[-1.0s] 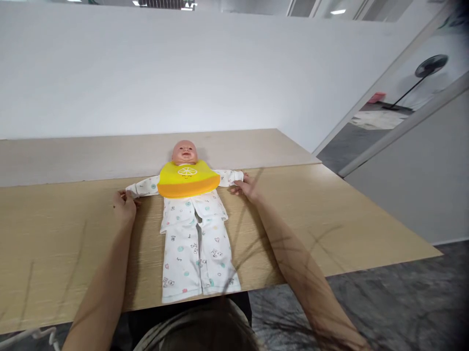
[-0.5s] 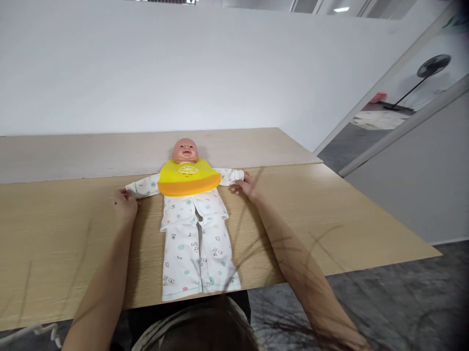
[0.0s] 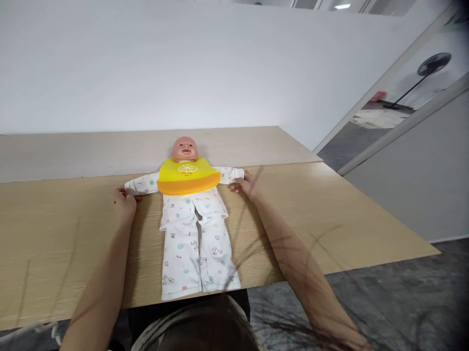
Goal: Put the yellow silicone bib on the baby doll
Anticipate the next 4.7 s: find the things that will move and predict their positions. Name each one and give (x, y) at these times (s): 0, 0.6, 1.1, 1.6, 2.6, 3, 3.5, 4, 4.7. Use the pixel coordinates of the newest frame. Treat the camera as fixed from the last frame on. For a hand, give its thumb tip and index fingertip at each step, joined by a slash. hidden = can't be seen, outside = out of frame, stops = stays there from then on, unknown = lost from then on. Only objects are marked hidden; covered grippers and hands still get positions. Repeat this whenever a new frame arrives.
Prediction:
left hand: (128, 190)/(127, 188) (130, 192)/(124, 188) (130, 200)/(119, 194) (164, 227)/(159, 220) (172, 222)/(175, 208) (185, 216)/(189, 215) (186, 306)/(193, 302) (193, 319)/(199, 307) (187, 304)/(185, 287)
right hand: (235, 180)/(232, 178) (238, 179)/(238, 176) (239, 191)/(243, 186) unknown

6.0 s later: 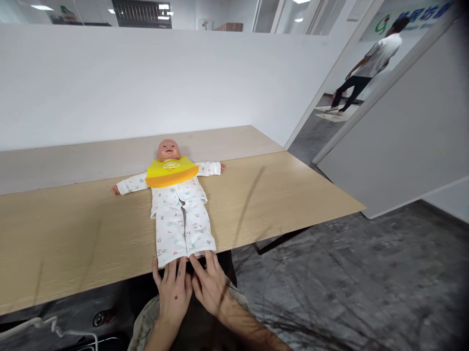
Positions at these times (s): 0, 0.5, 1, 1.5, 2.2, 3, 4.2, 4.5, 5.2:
left hand: (181, 271)/(187, 257) (185, 273)/(188, 254) (184, 270)/(185, 257) (183, 270)/(186, 257) (183, 276)/(185, 258) (183, 269)/(187, 256) (183, 269)/(186, 256) (183, 271)/(187, 257) (186, 291)/(199, 276)
right hand: (200, 275)/(187, 253) (203, 272)/(192, 253) (202, 274)/(193, 253) (202, 272)/(192, 252) (200, 276)/(194, 254) (197, 271)/(190, 253) (199, 270)/(187, 252) (198, 271)/(185, 253) (205, 293)/(192, 273)

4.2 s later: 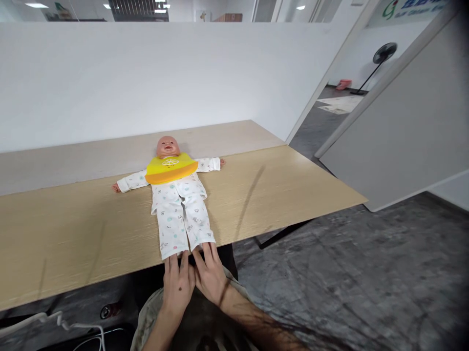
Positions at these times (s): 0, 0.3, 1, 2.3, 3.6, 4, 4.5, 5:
left hand: (184, 263)/(187, 251) (184, 264)/(188, 251) (187, 283)/(199, 269) (156, 201)/(154, 205) (151, 188)/(149, 177) (153, 185)/(154, 178) (156, 189)/(157, 182) (153, 186)/(152, 178)
right hand: (199, 264)/(188, 246) (199, 265)/(185, 247) (206, 285)/(193, 267) (196, 188)/(197, 187) unknown

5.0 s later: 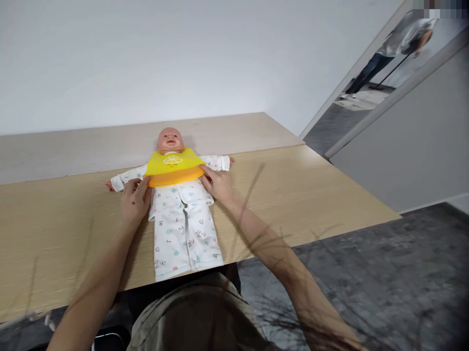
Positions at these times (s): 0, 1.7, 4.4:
yellow silicone bib with orange pocket: (174, 167) (175, 168) (181, 274)
baby doll in white patterned pajamas: (179, 190) (179, 190) (186, 289)
left hand: (150, 188)/(149, 178) (151, 151)/(151, 152) (167, 209)/(167, 201)
right hand: (201, 176)/(200, 167) (192, 143)/(192, 144) unknown

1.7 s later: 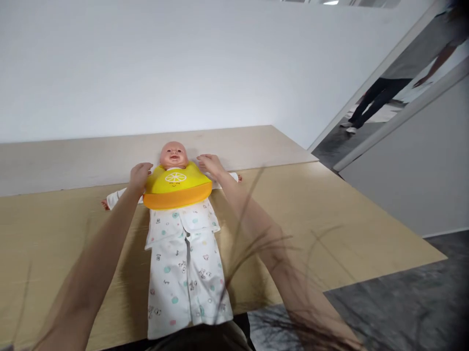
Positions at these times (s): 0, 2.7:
yellow silicone bib with orange pocket: (177, 185) (180, 319)
baby doll in white patterned pajamas: (180, 213) (184, 344)
left hand: (152, 166)/(152, 167) (166, 239)/(166, 227)

